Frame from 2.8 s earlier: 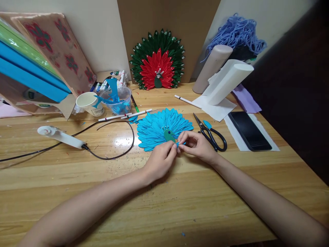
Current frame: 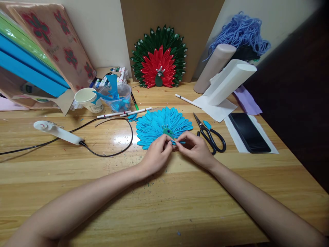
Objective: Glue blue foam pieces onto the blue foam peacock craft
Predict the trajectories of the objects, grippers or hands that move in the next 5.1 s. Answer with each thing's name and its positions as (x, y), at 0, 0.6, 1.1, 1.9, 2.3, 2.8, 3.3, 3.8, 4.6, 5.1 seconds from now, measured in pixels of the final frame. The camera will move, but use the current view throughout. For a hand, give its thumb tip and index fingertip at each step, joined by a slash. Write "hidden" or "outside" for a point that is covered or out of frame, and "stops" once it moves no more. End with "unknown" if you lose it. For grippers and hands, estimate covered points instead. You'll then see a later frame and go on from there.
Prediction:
left hand: (172, 142)/(174, 146) (174, 140)/(174, 147) (174, 142)/(174, 146) (175, 147)/(172, 149) (172, 143)/(169, 147) (173, 143)/(171, 146) (173, 143)/(172, 147) (172, 142)/(170, 146) (173, 140)/(172, 152) (173, 141)/(173, 148)

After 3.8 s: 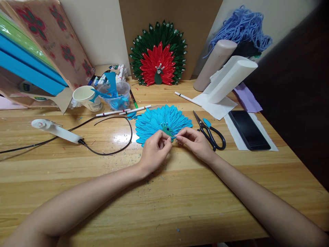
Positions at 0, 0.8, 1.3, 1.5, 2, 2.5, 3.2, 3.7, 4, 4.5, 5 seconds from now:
small blue foam feather piece: (174, 137) (174, 139) (174, 141) (175, 140) (175, 140) (176, 141) (179, 141) (176, 140) stops
left hand: (171, 140)/(169, 144) (172, 138)/(171, 150) (173, 139)/(172, 146) (173, 140)/(173, 146) (174, 143)/(175, 144) (173, 144)/(172, 147) stops
right hand: (176, 138)/(177, 139) (177, 141)/(177, 141) (176, 143)/(176, 143) (176, 142)/(178, 142) (176, 142)/(180, 141) (176, 143)/(181, 142) (175, 145)/(185, 138) (176, 144)/(187, 137) (176, 143)/(187, 136) (176, 141)/(177, 138) (176, 139)/(176, 139)

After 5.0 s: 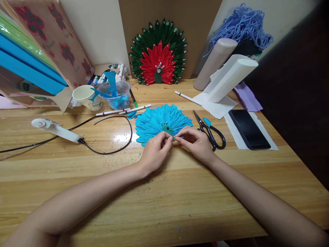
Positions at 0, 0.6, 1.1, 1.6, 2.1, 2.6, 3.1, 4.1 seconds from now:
left hand: (172, 138)/(172, 144) (171, 138)/(171, 143) (173, 140)/(173, 136) (173, 139)/(172, 142) stops

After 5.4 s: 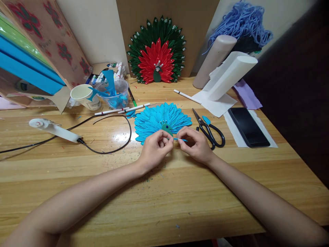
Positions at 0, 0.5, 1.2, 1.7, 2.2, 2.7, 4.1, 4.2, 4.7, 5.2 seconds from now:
right hand: (178, 140)/(179, 143) (178, 140)/(179, 142) (181, 135)/(181, 140) (177, 138)/(174, 135) (179, 134)/(178, 132) (177, 137)/(178, 136) (176, 139)/(176, 140) (175, 140)/(176, 141) (176, 139)/(177, 140) (177, 137)/(178, 138)

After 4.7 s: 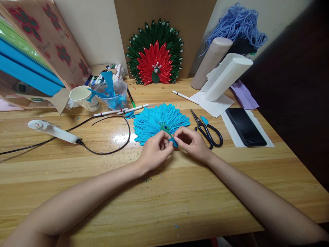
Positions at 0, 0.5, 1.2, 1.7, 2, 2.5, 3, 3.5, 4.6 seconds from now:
small blue foam feather piece: (173, 141) (173, 139) (173, 137) (126, 143) (60, 156) (50, 158) (52, 153) (55, 152) (54, 151)
white hot glue gun: (51, 130) (51, 130) (51, 130) (51, 130) (51, 130) (57, 132) (68, 145) stops
left hand: (172, 143)/(171, 143) (171, 138)/(169, 141) (175, 142)/(171, 144) (125, 148)/(124, 152) (57, 164)/(64, 169) (49, 158)/(52, 167) (52, 155)/(53, 164) (53, 155)/(57, 161) (51, 155)/(56, 161)
right hand: (174, 139)/(176, 141) (175, 137)/(177, 138) (177, 135)/(178, 137) (169, 141)/(168, 143) (114, 148)/(112, 143) (56, 142)/(63, 141) (70, 155)/(78, 155) (72, 155)/(81, 157) (72, 155)/(83, 157)

